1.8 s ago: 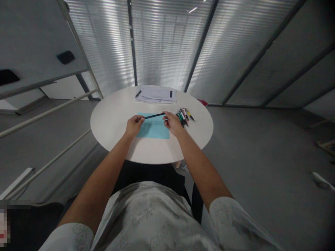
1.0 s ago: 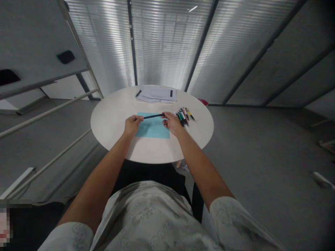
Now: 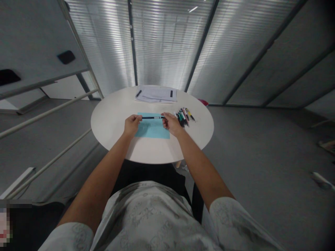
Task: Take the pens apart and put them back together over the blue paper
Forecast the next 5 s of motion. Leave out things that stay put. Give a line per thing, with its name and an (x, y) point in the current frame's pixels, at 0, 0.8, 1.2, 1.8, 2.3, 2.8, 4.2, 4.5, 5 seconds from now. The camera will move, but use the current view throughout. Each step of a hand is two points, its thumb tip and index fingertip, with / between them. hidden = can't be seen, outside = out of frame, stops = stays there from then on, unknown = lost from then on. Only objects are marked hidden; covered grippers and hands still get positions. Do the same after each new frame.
black pen barrel: (153, 118) (153, 118) (153, 116) (154, 117) (154, 117) (154, 117) (160, 110) (159, 112) (161, 109)
left hand: (141, 116)/(141, 120) (141, 116)/(142, 119) (141, 116)/(142, 119) (141, 116)/(142, 120) (141, 116)/(141, 119) (140, 116)/(140, 118) (142, 120)/(143, 119) (142, 121)/(143, 119) (144, 124)/(146, 122)

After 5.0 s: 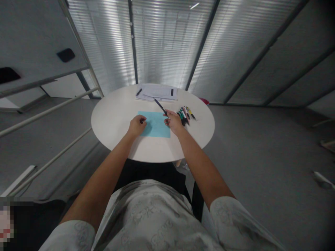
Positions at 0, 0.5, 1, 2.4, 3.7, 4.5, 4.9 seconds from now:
black pen barrel: (162, 107) (159, 110) (159, 109) (159, 112) (157, 122) (157, 121) (161, 119)
left hand: (145, 123)/(146, 120) (146, 123)/(147, 120) (148, 125)/(149, 123) (151, 123)/(148, 122) (148, 125)/(149, 124) (148, 125)/(149, 124) (144, 120)/(145, 117)
right hand: (166, 112)/(165, 111) (161, 116)/(160, 113) (159, 118)/(159, 115) (150, 122)/(157, 120) (157, 124)/(156, 125) (158, 123)/(156, 124) (165, 121)/(162, 120)

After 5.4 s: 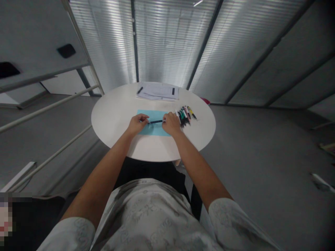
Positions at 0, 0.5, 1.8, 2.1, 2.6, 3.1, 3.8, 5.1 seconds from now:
black pen barrel: (160, 121) (161, 121) (165, 115) (162, 115) (161, 118) (161, 120) (161, 120) (164, 113)
left hand: (148, 121)/(149, 118) (152, 124)/(151, 123) (142, 119)/(142, 119) (143, 122)/(143, 121) (138, 118)/(139, 115) (127, 110)/(130, 110) (123, 110)/(128, 112) (146, 123)/(148, 121)
right hand: (166, 121)/(163, 120) (167, 121)/(165, 119) (170, 117)/(168, 115) (165, 117)/(165, 115) (162, 120)/(163, 120) (168, 111)/(167, 112) (166, 116)/(165, 113) (166, 119)/(163, 109)

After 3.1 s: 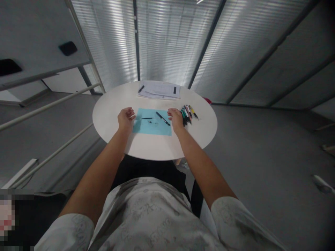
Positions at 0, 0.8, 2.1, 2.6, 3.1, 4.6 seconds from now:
black pen barrel: (163, 119) (163, 119) (165, 112) (159, 119) stops
left hand: (128, 108)/(132, 109) (125, 108)/(130, 110) (148, 121)/(150, 119) (147, 122)/(150, 119) (147, 122)/(150, 119) (149, 118)/(150, 112)
right hand: (170, 110)/(169, 110) (168, 114)/(167, 111) (168, 118)/(165, 107) (159, 120)/(157, 118) (157, 119)/(157, 118) (158, 117)/(152, 115)

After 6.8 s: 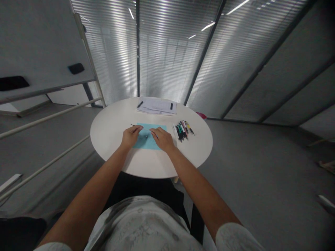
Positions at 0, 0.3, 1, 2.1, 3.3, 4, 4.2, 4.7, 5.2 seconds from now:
thin ink refill: (136, 126) (136, 126) (137, 127) (140, 129) (145, 135) (144, 136) (144, 136) (143, 135) (140, 134)
left hand: (141, 128)/(143, 128) (142, 128)/(143, 128) (143, 128)/(144, 129) (145, 132)/(148, 131) (148, 139)/(152, 138) (144, 137)/(148, 136) (148, 137)/(149, 136) (147, 136)/(148, 136) (146, 133)/(145, 134)
right hand: (152, 133)/(149, 130) (152, 133)/(151, 132) (153, 132)/(151, 132) (151, 134)/(150, 134) (155, 135)/(155, 135) (155, 136)/(155, 136) (152, 135)/(151, 135) (149, 136)/(149, 135) (151, 134)/(147, 132)

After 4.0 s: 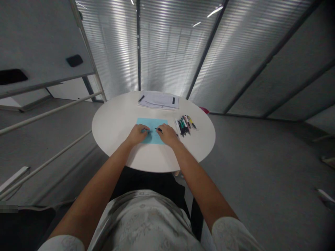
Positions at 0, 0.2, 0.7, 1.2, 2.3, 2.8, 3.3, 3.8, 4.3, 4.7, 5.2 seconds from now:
right hand: (157, 130)/(157, 130) (154, 130)/(153, 130) (151, 131)/(151, 130) (153, 129)/(149, 127) (152, 130)/(149, 128) (153, 130)/(150, 128) (153, 131)/(149, 129) (152, 133)/(149, 130) (154, 133)/(152, 131) (152, 132)/(150, 131) (152, 132)/(149, 130)

